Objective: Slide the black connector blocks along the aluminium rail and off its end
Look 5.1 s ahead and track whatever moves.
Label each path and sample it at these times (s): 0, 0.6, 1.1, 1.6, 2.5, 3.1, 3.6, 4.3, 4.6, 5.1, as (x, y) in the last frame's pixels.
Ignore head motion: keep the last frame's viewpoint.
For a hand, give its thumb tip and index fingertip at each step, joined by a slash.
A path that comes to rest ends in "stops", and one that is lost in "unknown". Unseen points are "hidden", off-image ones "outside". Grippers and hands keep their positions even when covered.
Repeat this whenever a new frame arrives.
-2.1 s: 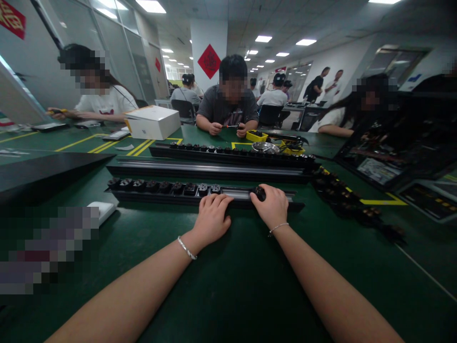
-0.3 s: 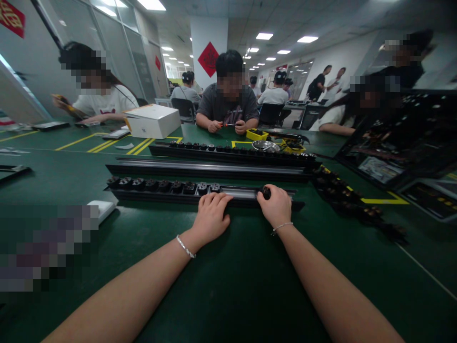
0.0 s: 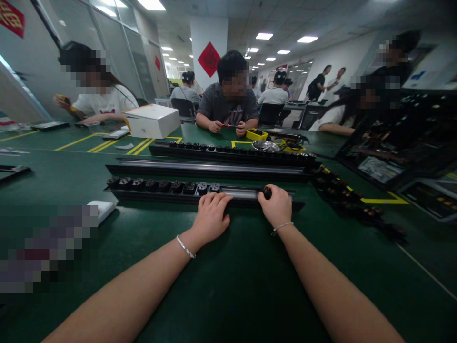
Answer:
black connector block: (267, 192) (271, 193) (272, 193) (273, 193) (275, 193) (278, 192) (282, 193) (284, 193) stops
right hand: (262, 192)/(264, 189) (265, 193)/(267, 189) (267, 192)/(269, 190) (268, 193)/(270, 190) (270, 193)/(272, 190) (273, 193)/(276, 190) (277, 193)/(279, 190) stops

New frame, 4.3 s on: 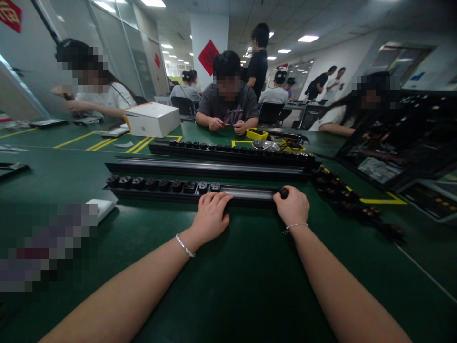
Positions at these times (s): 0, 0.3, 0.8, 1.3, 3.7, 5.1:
right hand: (279, 193)/(282, 190) (279, 193)/(282, 190) (279, 194)/(281, 189) (282, 194)/(285, 190) (370, 224)/(378, 225) (275, 196)/(275, 189)

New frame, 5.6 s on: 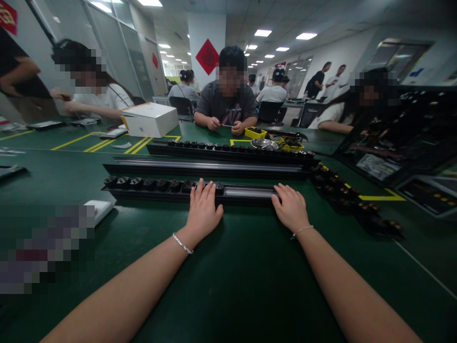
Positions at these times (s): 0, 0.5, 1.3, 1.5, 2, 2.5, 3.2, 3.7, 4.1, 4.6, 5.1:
black connector block: (219, 189) (222, 188) (224, 189) (224, 188) (227, 189) (228, 189) (230, 189) (230, 189) (232, 189) stops
left hand: (220, 204)/(216, 185) (221, 206)/(218, 186) (221, 206)/(219, 190) (219, 206)/(219, 190) (220, 208)/(222, 190) (219, 211)/(223, 192) (221, 213)/(225, 192) stops

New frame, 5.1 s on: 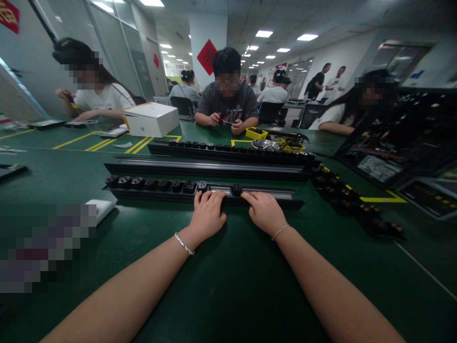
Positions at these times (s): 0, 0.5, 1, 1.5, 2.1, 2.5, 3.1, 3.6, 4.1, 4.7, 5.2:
black connector block: (236, 190) (239, 189) (241, 190) (243, 189) (246, 190) (247, 190) (251, 190) (253, 190) (255, 191) (258, 191) (259, 191)
right hand: (252, 207)/(241, 195) (255, 206)/(244, 196) (257, 206)/(246, 196) (259, 206)/(248, 196) (260, 205)/(250, 196) (261, 204)/(252, 196) (264, 204)/(255, 197) (266, 203)/(257, 197) (268, 204)/(258, 197) (272, 204)/(262, 197) (274, 204)/(263, 197)

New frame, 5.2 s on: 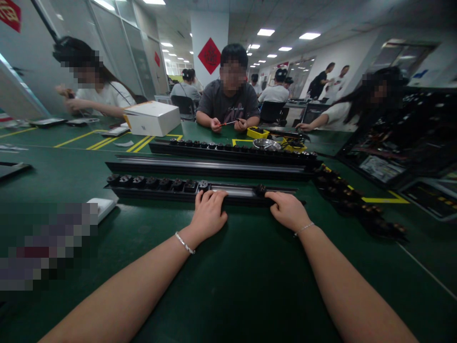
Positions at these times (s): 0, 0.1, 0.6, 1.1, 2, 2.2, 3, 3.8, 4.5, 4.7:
black connector block: (260, 191) (261, 191) (264, 191) (266, 191) (271, 191) (272, 191) (277, 192) (281, 192) (285, 192) (285, 192)
right hand: (275, 204)/(264, 197) (276, 204)/(265, 197) (278, 204)/(267, 197) (280, 203)/(269, 197) (285, 203)/(274, 198) (284, 203)/(275, 199) (271, 190)/(274, 191) (275, 192)/(280, 190) (279, 192)/(283, 191) (280, 192)/(284, 191)

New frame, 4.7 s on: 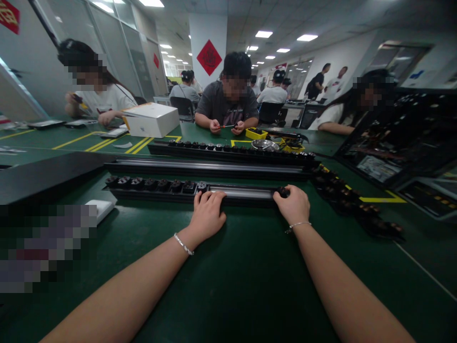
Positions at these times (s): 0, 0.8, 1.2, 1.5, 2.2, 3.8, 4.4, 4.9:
black connector block: (283, 192) (289, 192) (291, 192) (292, 192) (295, 193) (305, 194) (333, 198) (355, 210)
right hand: (278, 193)/(282, 192) (282, 193)/(290, 190) (283, 193)/(292, 188) (284, 193)/(294, 188) (287, 193)/(294, 190) (296, 194)/(303, 191) (321, 200)/(332, 197) (346, 215)/(357, 213)

